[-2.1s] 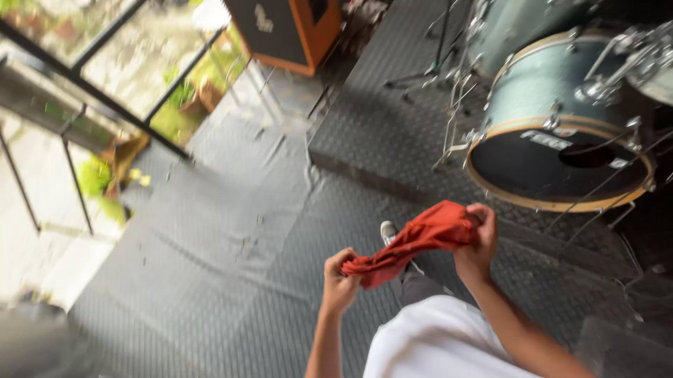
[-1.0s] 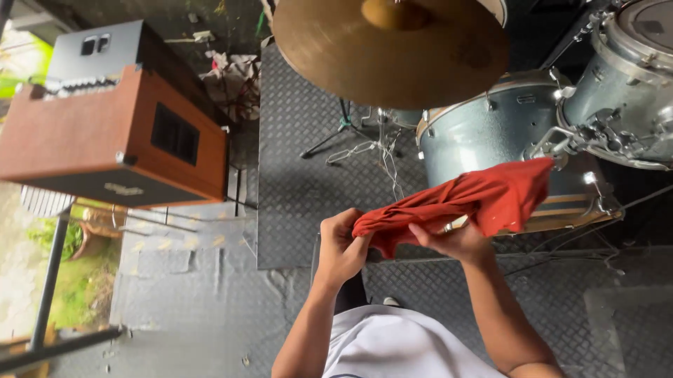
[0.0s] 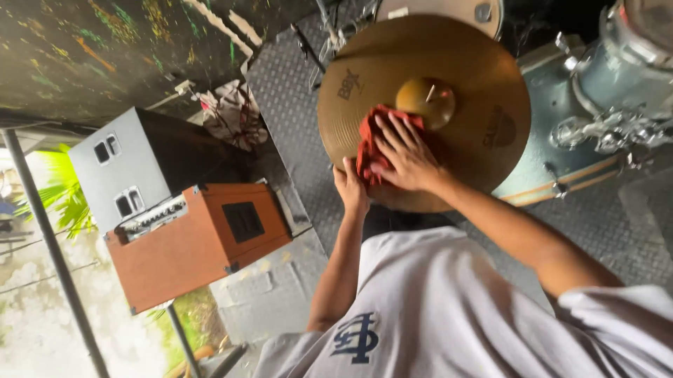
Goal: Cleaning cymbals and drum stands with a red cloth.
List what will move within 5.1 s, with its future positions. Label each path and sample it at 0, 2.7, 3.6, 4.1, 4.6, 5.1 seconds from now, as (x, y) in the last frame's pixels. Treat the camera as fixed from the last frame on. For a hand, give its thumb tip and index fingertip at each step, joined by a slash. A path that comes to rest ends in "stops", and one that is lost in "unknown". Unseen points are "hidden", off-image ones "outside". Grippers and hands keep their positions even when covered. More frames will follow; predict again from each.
red cloth: (381, 136) hidden (492, 108) (469, 73) (326, 81) (358, 65)
large bronze Sabian cymbal: (425, 107) (436, 99) (426, 99) (421, 97) (423, 93) (417, 102)
left hand: (345, 159)/(348, 152) (447, 104)/(435, 74) (430, 113)/(423, 77) (365, 102)/(307, 73) (353, 127)/(334, 118) (335, 118)/(334, 112)

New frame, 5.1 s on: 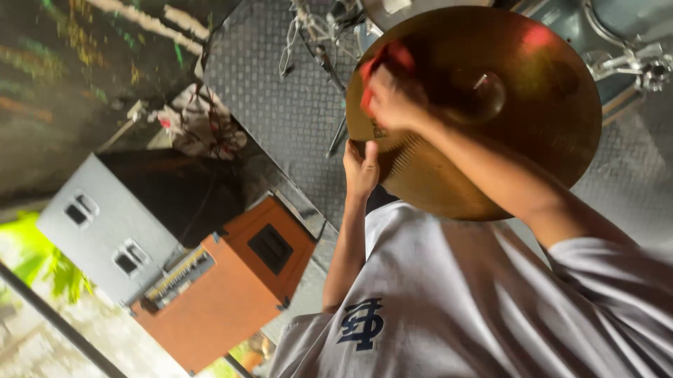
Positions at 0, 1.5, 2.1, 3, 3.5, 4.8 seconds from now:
red cloth: (383, 69) (560, 173) (559, 151) (615, 100) (622, 67) outside
large bronze Sabian cymbal: (474, 105) (485, 96) (470, 98) (498, 92) (467, 126) outside
left hand: (381, 143)/(371, 132) (400, 172)/(395, 166) (373, 133)/(356, 123) (393, 142)/(381, 148) (353, 247)/(339, 250) (198, 358)/(201, 335)
right hand: (374, 99)/(372, 85) (593, 150)/(573, 141) (572, 136)/(573, 132) (626, 75)/(617, 83) (641, 39)/(650, 16) outside

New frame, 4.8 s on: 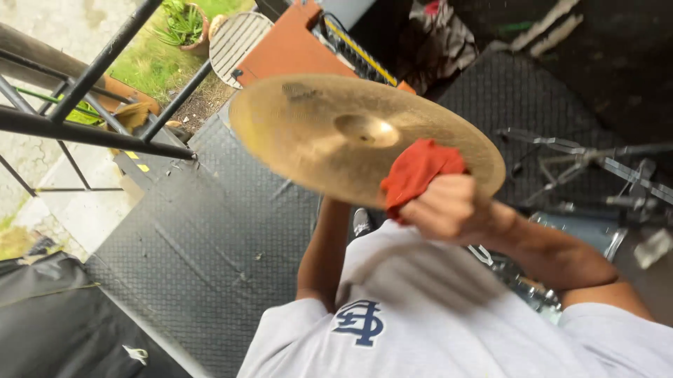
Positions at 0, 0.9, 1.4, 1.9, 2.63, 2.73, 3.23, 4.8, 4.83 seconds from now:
red cloth: (421, 174) (381, 113) (373, 152) (361, 160) (348, 127) (349, 126) (349, 106) (339, 73) (338, 72)
large bronze Sabian cymbal: (366, 134) (328, 98) (323, 121) (319, 121) (317, 110) stops
left hand: (340, 89)/(350, 85) (300, 142)/(314, 125) (279, 200)/(297, 176) (282, 186)/(296, 174) (317, 170)/(282, 188) (327, 155)/(286, 163) (358, 118)/(321, 115) (374, 100)/(321, 94) (375, 103)/(323, 101)
right hand: (415, 194)/(416, 195) (394, 143)/(387, 141) (386, 177)/(374, 175) (366, 195)/(359, 178) (340, 156)/(337, 127) (346, 159)/(338, 126) (359, 127)/(349, 109) unknown

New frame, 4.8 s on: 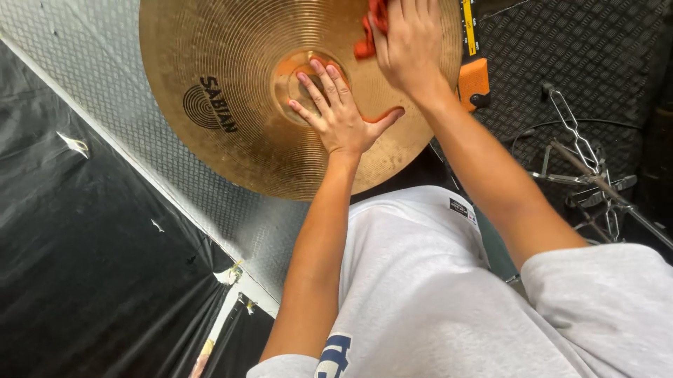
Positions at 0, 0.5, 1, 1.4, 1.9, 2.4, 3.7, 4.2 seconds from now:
red cloth: (372, 25) (417, 20) (276, 30) (390, 44) outside outside (231, 6) outside
large bronze Sabian cymbal: (309, 86) (308, 84) (304, 93) (307, 89) (308, 76) (304, 80) (304, 80) (292, 103)
left hand: (401, 110)/(327, 66) (399, 112)/(324, 67) (389, 98)/(319, 65) (387, 117)/(316, 66) (384, 132)/(331, 64) (382, 137)/(327, 68) (369, 127)/(314, 78) (306, 116)/(272, 94)
right hand: (376, 38)/(390, 17) (380, 46)/(403, 28) (288, 39)/(292, 10) (378, 79)/(379, 35) outside (367, 20)/outside (216, 67)/(212, 9) (230, 45)/outside

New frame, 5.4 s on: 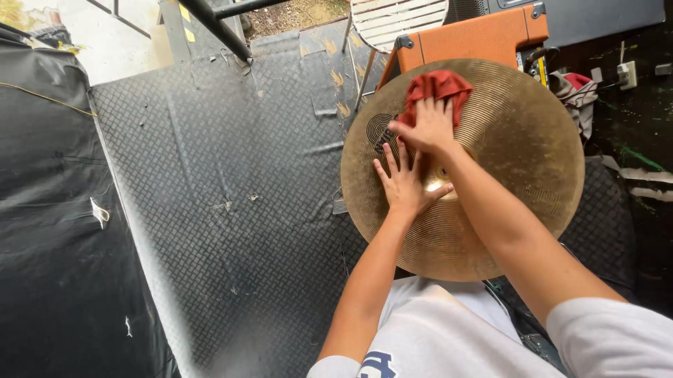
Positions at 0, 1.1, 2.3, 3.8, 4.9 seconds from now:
red cloth: (434, 97) (438, 89) (404, 200) (386, 115) (412, 226)
left hand: (451, 190)/(417, 142) (383, 192)/(334, 177) (365, 222)/(373, 221) (342, 186)/(366, 184) (389, 229)/(404, 223)
right hand: (394, 121)/(426, 87) (410, 105)/(425, 89) (393, 238)/(396, 206) (355, 134)/(372, 120) (401, 266)/(400, 242)

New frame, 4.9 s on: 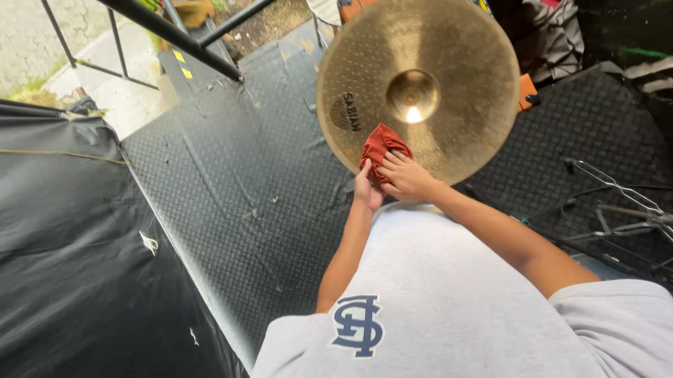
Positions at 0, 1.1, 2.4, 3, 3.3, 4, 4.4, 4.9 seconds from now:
red cloth: (384, 149) (510, 125) (468, 152) (522, 213) (564, 288) outside outside outside
large bronze Sabian cymbal: (414, 94) (421, 95) (433, 74) (438, 79) (437, 93) stops
left hand: (367, 159)/(381, 153) (365, 157)/(358, 152) (378, 142)/(379, 141) (392, 148)/(397, 149) (414, 171)/(414, 171) (483, 232)/(478, 229) (552, 304)/(543, 305) outside
right hand: (383, 186)/(379, 167) (489, 142)/(496, 125) (456, 165)/(456, 170) (537, 219)/(536, 203) (578, 310)/(587, 289) outside outside outside

